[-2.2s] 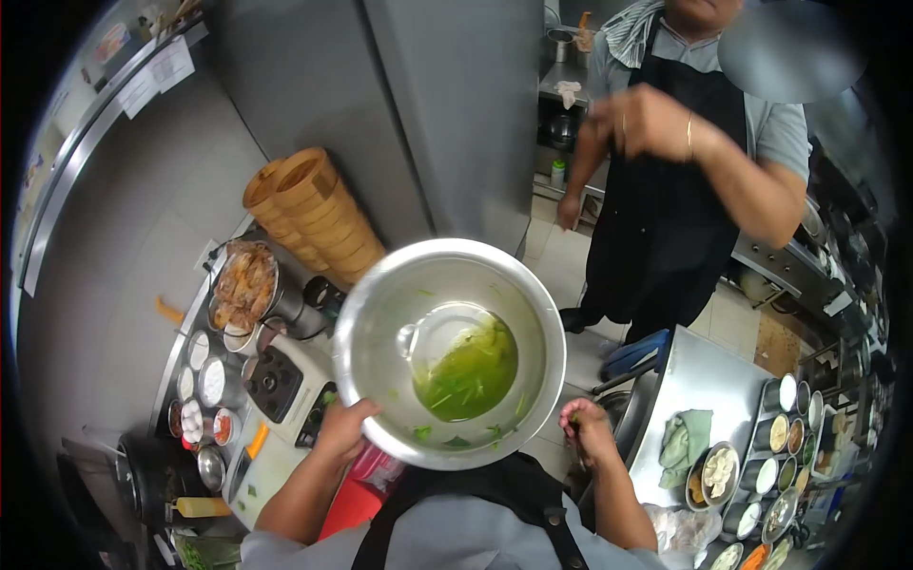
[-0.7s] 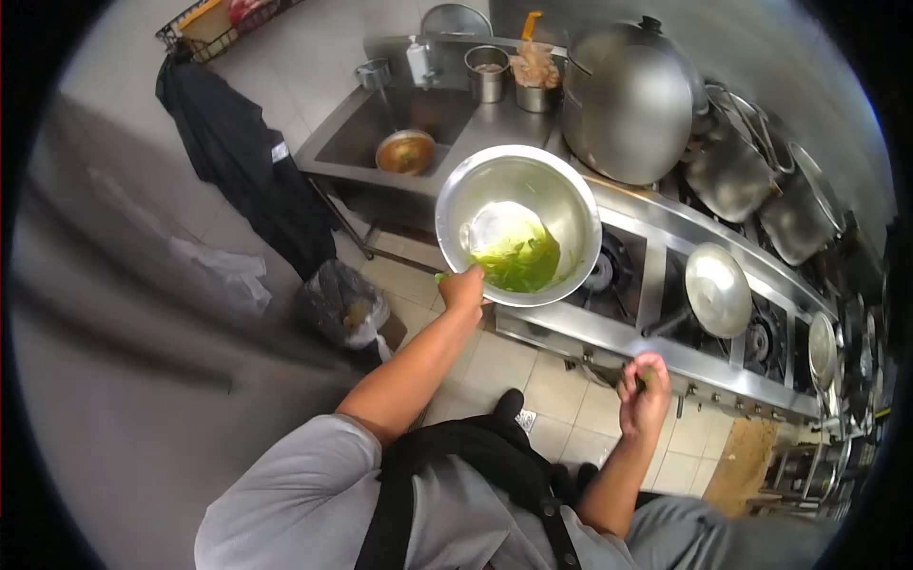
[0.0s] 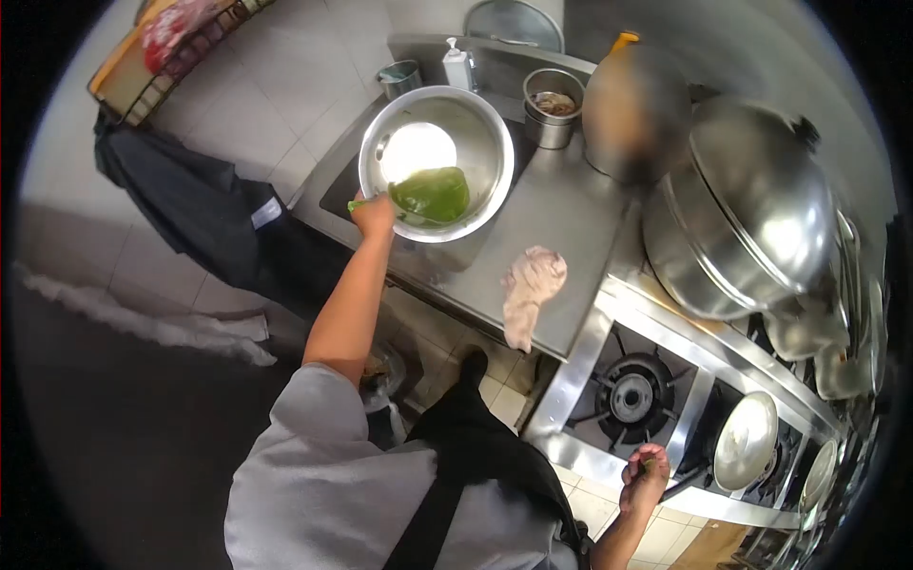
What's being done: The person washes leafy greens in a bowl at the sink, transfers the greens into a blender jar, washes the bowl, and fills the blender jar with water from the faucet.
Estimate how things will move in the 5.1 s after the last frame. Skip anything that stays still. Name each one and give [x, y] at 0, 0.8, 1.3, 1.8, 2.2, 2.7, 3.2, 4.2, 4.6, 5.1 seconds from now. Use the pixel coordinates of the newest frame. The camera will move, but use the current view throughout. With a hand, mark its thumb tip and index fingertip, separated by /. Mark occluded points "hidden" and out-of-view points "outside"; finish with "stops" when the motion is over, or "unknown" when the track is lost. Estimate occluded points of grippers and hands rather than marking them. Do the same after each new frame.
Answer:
large stainless steel bowl: [437, 162] [428, 137] [412, 128] [455, 201] [471, 156] [473, 156] [465, 155] [456, 162] [473, 155] [453, 136]
left hand: [383, 194]/[378, 184] [378, 152]/[371, 137] [365, 140]/[366, 129] [423, 191]/[420, 191] [476, 122]/[474, 125] [485, 122]/[483, 122] [441, 128]/[441, 129] [417, 155]/[421, 157] [466, 159]/[469, 168] [428, 125]/[434, 122]
right hand: [646, 452]/[646, 449] [506, 238]/[504, 231] [485, 123]/[484, 122] [484, 96]/[482, 95] [475, 99]/[475, 100] [473, 95]/[472, 97] [476, 125]/[477, 128] [508, 156]/[514, 156] [459, 134]/[462, 132] [457, 170]/[457, 166]

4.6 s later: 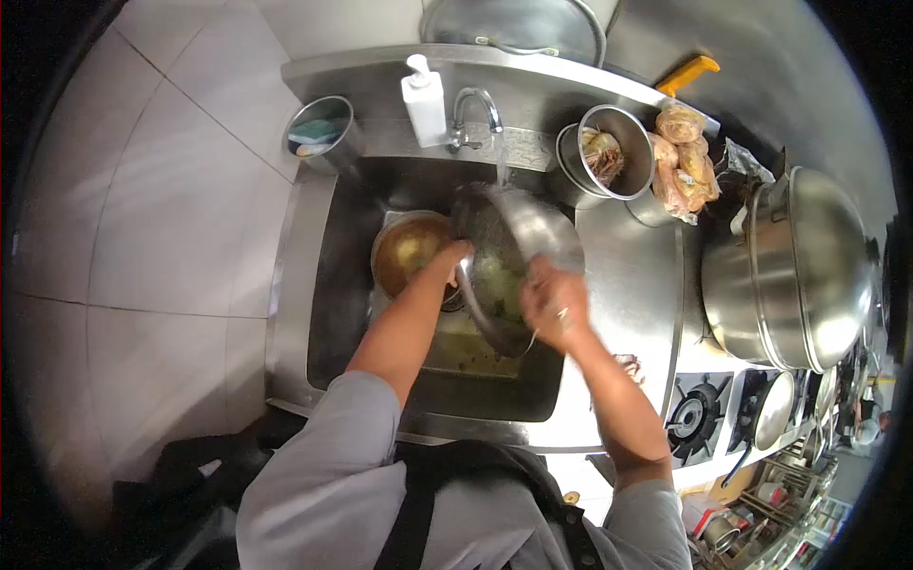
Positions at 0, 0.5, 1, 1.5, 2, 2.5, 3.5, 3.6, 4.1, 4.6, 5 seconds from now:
large stainless steel bowl: [514, 266] [483, 254] [446, 250] [456, 255] [474, 263] [487, 282] [551, 318] [569, 331] [606, 418] [622, 457] [525, 543]
left hand: [479, 246]/[477, 247] [422, 229]/[423, 213] [385, 255]/[379, 258] [394, 255]/[387, 256] [436, 287]/[436, 289] [453, 268]/[453, 260] [458, 156]/[462, 167] [463, 150]/[462, 153] [434, 205]/[426, 188] [523, 483]/[503, 466] [459, 562]/[451, 556]
right hand: [530, 287]/[535, 286] [529, 331]/[529, 327] [488, 166]/[479, 170] [502, 190]/[509, 183] [523, 268]/[523, 253] [547, 378]/[552, 377] [605, 379]/[611, 379] [602, 391]/[607, 384] [615, 458]/[624, 454] [696, 489]/[701, 489] [615, 531]/[613, 517]

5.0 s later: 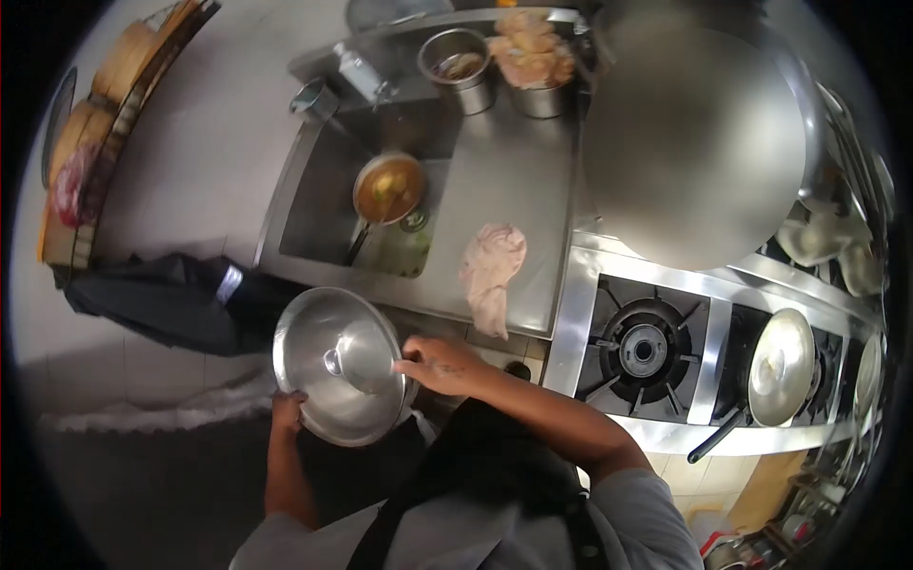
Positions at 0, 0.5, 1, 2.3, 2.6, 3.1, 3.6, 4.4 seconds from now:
large stainless steel bowl: [340, 366] [407, 377] [434, 376] [313, 246] [359, 477] outside outside outside
left hand: [306, 394]/[306, 390] [384, 402]/[383, 405] [423, 400]/[429, 406] [312, 393]/[331, 367] [310, 545]/[334, 479] outside outside outside
right hand: [403, 368]/[416, 359] [457, 427]/[445, 399] [460, 408]/[461, 396] [405, 263]/[395, 263] [498, 488]/[480, 493] outside outside outside

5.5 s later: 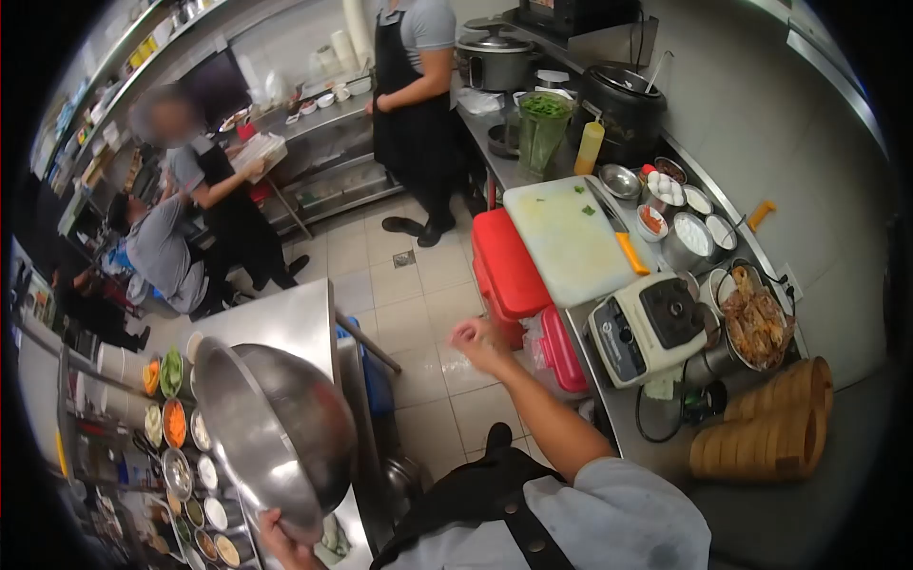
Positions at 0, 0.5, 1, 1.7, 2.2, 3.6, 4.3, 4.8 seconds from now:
large stainless steel bowl: [274, 435] [386, 265] [421, 140] [486, 34] [498, 64] [474, 66] [490, 83] [495, 83]
round black blender lid: [505, 140] [505, 140] [505, 140] [505, 140] [505, 140] [521, 127] [540, 121] [540, 121]
green leaf scraps: [588, 209] [588, 209] [582, 184] hidden hidden hidden hidden hidden
left hand: [276, 512]/[275, 490] [338, 323]/[336, 314] [374, 187]/[375, 186] [458, 62]/[458, 63] [480, 81]/[484, 82] [448, 92]/[452, 92] [462, 100]/[466, 100] [447, 108]/[449, 119]
right hand: [450, 341]/[457, 338] [564, 208]/[579, 214] [577, 186]/[582, 188] [564, 78]/[569, 79] [527, 115]/[528, 120] [499, 131]/[515, 126] [530, 150]/[536, 154] [568, 194]/[571, 200]

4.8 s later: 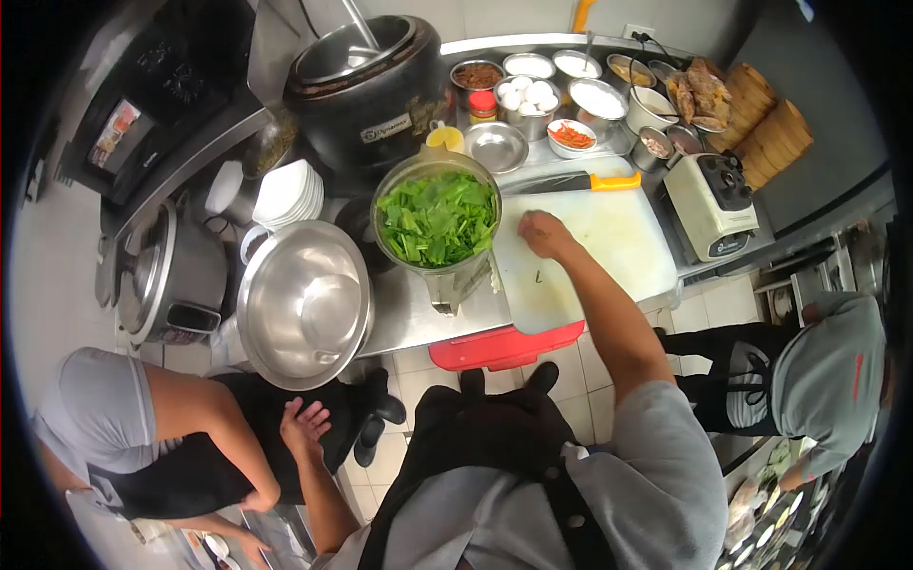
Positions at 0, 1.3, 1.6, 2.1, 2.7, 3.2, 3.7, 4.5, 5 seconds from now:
blender jar of leafy greens: [438, 228] [424, 238] [447, 250] [689, 345] [781, 394] [835, 323] [858, 289] [866, 255] [863, 226]
left hand: [287, 403]/[301, 398] [394, 285]/[403, 286] [373, 289]/[380, 320] [616, 341]/[598, 373] [789, 376]/[778, 388] [833, 306]/[828, 312] [860, 275]/[856, 277] [865, 245]/[864, 248] [865, 216]/[863, 219]
right hand: [522, 232]/[528, 231] [446, 251]/[450, 225] [471, 352]/[479, 330] [716, 468]/[725, 454] [805, 467]/[818, 465] [819, 394]/[821, 395] [838, 366]/[837, 368] [860, 315]/[860, 316] [864, 302]/[863, 304]

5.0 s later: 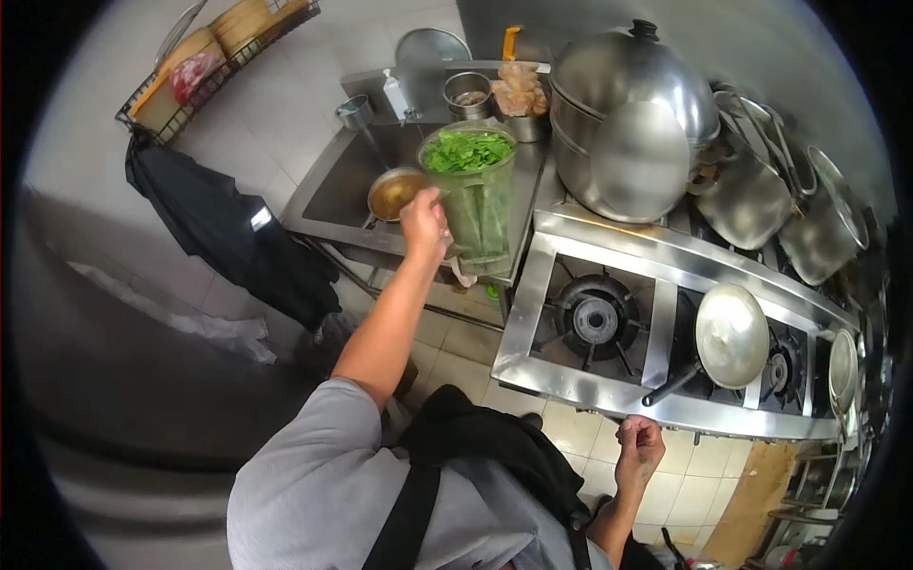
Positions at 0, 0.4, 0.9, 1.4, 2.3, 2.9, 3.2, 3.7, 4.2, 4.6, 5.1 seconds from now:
blender jar of leafy greens: [472, 192] [447, 147] [399, 124] [324, 151] [388, 128] [403, 120] stops
chrome faucet handle: hidden hidden [375, 86] [399, 110] [382, 93] [382, 93] [382, 93] hidden hidden hidden hidden
left hand: [433, 190]/[433, 213] [414, 148]/[412, 162] [369, 139]/[364, 149] [301, 165]/[298, 174] [368, 143]/[365, 152] [388, 116]/[395, 134] [396, 126]/[398, 139] [393, 122]/[395, 135] stops
right hand: [630, 423]/[628, 426] [609, 321]/[610, 328] [450, 162]/[452, 168] [397, 127]/[405, 129] [393, 124]/[406, 134] [412, 117]/[422, 118] [410, 116]/[421, 119] [442, 183]/[447, 182] [473, 232]/[483, 236] stops

